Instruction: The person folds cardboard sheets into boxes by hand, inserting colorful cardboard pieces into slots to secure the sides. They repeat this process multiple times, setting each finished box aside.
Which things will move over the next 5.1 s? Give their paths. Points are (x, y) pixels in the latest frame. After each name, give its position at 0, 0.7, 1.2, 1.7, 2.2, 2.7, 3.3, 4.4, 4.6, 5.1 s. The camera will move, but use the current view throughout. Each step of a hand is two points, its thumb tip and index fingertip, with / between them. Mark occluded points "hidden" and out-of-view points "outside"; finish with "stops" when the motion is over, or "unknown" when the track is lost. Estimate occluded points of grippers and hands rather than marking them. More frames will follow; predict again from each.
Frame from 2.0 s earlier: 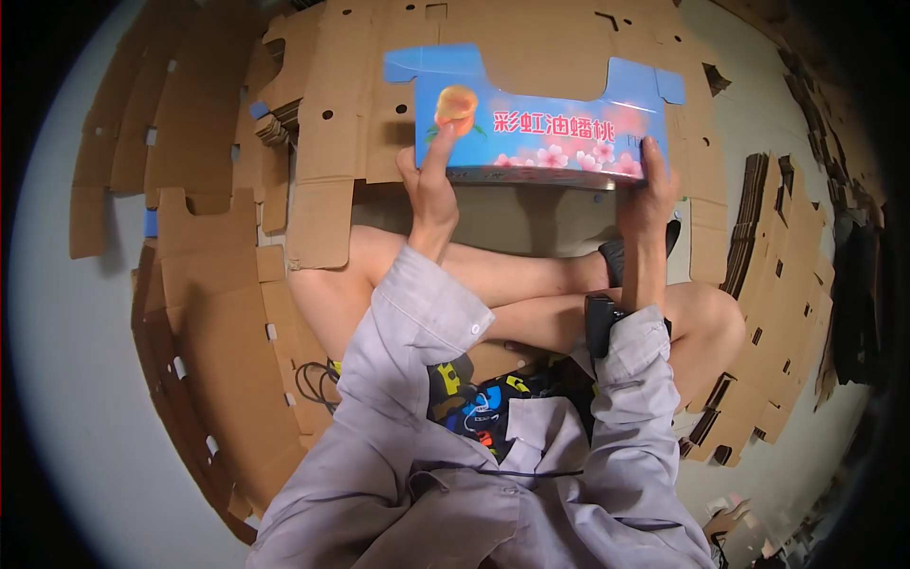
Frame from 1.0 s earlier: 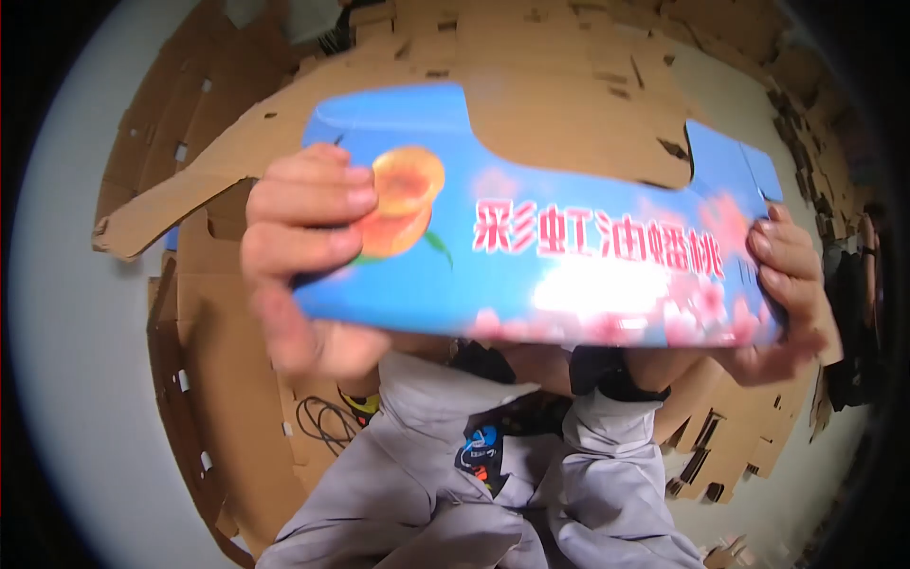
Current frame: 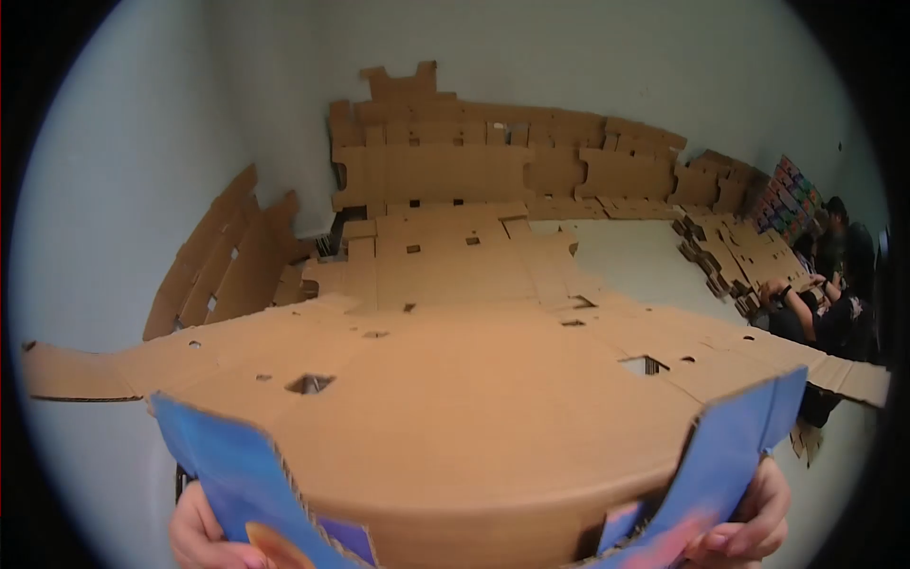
die-cut cardboard box blank with colorful peach print: (483, 391) (464, 367) (454, 305) (447, 287) (448, 286) (451, 299) (437, 286) (442, 370) (444, 347) (447, 331)
left hand: outside (391, 469)/(374, 441) (405, 339)/(374, 322) (410, 311)/(390, 316) (405, 323)/(375, 318) (409, 326)/(384, 320) (442, 402)/(411, 371) (358, 461)/(402, 427) (376, 440)/(373, 410) (382, 382)/(332, 363)
right hand: outside (569, 450)/(590, 421) (517, 337)/(534, 322) (504, 308)/(524, 305) (518, 318)/(535, 308) (508, 319)/(527, 310) (500, 356)/(512, 347) (596, 376)/(599, 370) (568, 401)/(574, 389) (556, 375)/(592, 364)

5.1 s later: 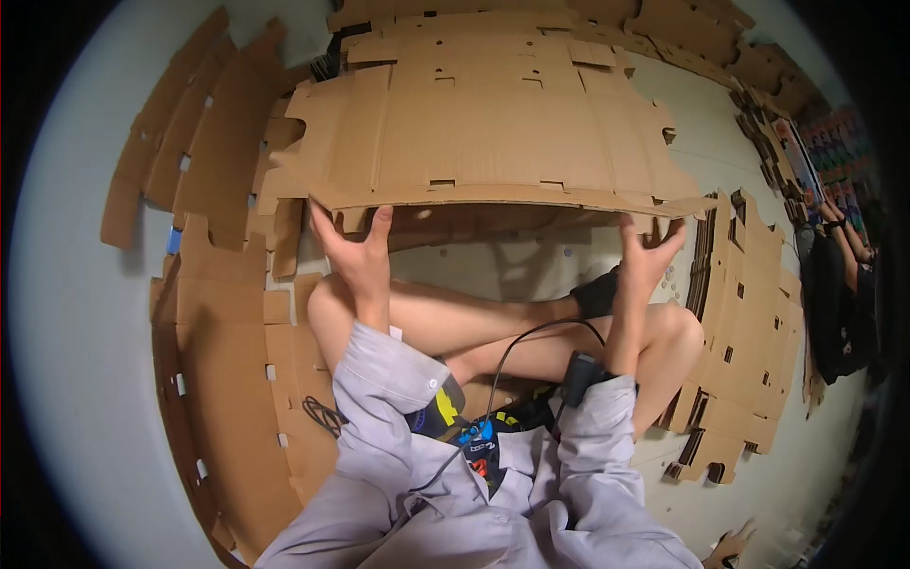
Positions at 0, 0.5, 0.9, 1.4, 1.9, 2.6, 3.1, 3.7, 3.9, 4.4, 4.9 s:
die-cut cardboard box blank with colorful peach print: (483, 128) (483, 121) (485, 117) (492, 121) (485, 120) (487, 114) stops
left hand: (388, 204)/(319, 187) (417, 166)/(376, 157) (420, 147)/(393, 144) (448, 192)/(436, 148) (425, 198)/(445, 151) (441, 169)/(432, 143) (444, 161)/(414, 140) (373, 126)/(394, 142) (373, 130)/(395, 143) (376, 131)/(396, 143) (383, 133)/(398, 141)
right hand: (627, 209)/(668, 206) (607, 167)/(621, 172) (599, 150)/(621, 155) (598, 157)/(619, 148) (597, 158)/(620, 146) (594, 131)/(598, 152) (598, 128)/(602, 150) (595, 128)/(603, 146) (623, 136)/(607, 140) stops

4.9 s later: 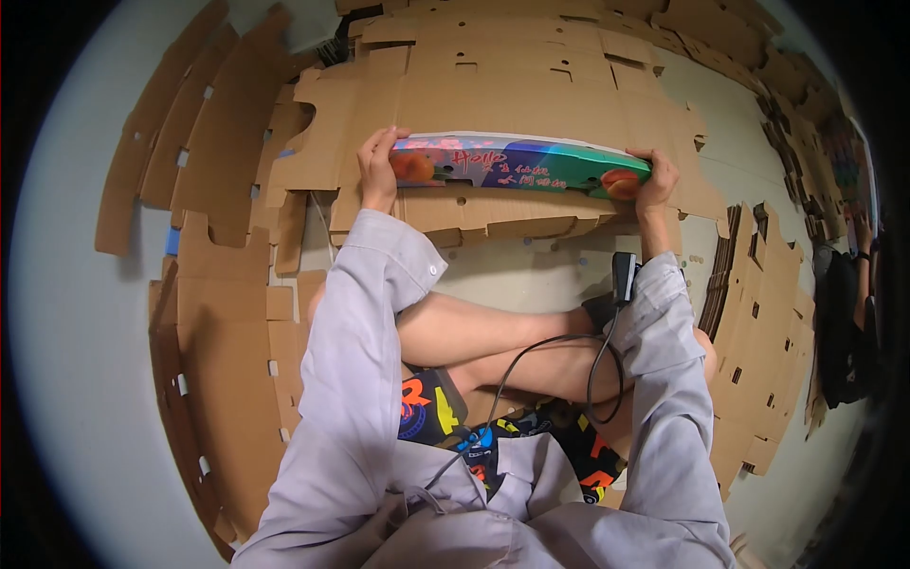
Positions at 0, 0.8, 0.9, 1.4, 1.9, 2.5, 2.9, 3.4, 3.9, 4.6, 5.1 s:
die-cut cardboard box blank with colorful peach print: (505, 108) (509, 109) (513, 110) (496, 84) (495, 127) (496, 125) (500, 127) (485, 144) (480, 134) (492, 139) (491, 119)
left hand: (389, 129)/(406, 137) (385, 133)/(403, 142) (384, 134)/(403, 143) (383, 122)/(356, 128) (458, 182)/(394, 150) (444, 273)/(424, 246) (523, 311)/(492, 233) (397, 304)/(348, 260) (395, 247)/(384, 221) (410, 212)/(427, 222) (416, 172)/(435, 187)
right hand: (655, 151)/(633, 152) (657, 155)/(633, 155) (658, 156)/(633, 155) (652, 143)/(641, 130) (541, 262)/(580, 212) (554, 234)/(558, 203) (643, 233)/(652, 246) (612, 290)/(606, 270) (582, 252)/(596, 217) (599, 226)/(596, 220) (591, 185)/(581, 186)

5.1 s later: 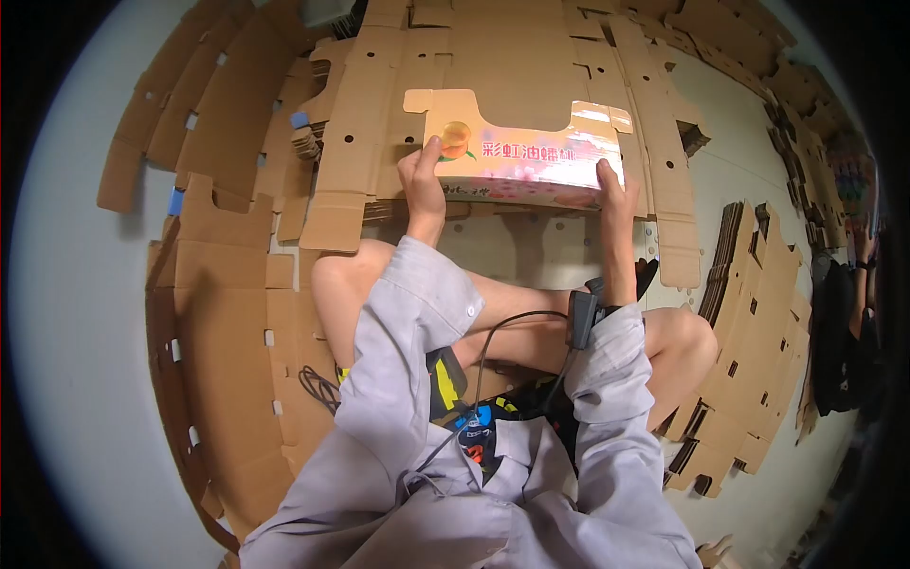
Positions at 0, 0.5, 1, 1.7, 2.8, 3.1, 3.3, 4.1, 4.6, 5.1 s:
die-cut cardboard box blank with colorful peach print: (509, 92) (511, 88) (514, 100) (515, 104) (518, 106) (518, 106) (513, 101) (505, 121) (516, 131) (521, 137)
left hand: (432, 137)/(449, 154) (445, 155)/(455, 158) (440, 161)/(435, 157) (437, 155)/(419, 138) (431, 155)/(444, 164) (433, 157)/(443, 163) (431, 160)/(441, 157) (441, 213)/(445, 207) (438, 218)/(449, 219) (448, 217)/(467, 223)
right hand: (602, 162)/(592, 164) (604, 167)/(592, 159) (601, 177)/(593, 157) (605, 165)/(605, 152) (614, 174)/(604, 173) (616, 172)/(605, 173) (617, 177)/(610, 168) (603, 215)/(595, 208) (609, 243)/(590, 239) (619, 238)/(590, 244)

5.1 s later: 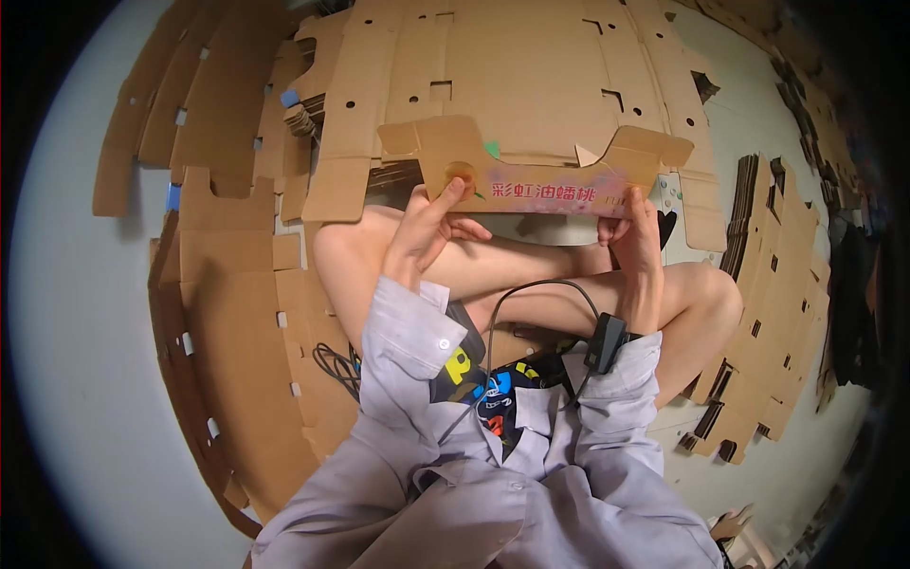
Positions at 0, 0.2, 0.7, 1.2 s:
left hand: (449, 174)/(471, 180) (456, 174)/(471, 178) (464, 168)/(444, 152) (465, 173)/(469, 166)
right hand: (633, 186)/(603, 195) (626, 186)/(601, 199) (607, 186)/(616, 175) (603, 189)/(625, 174)

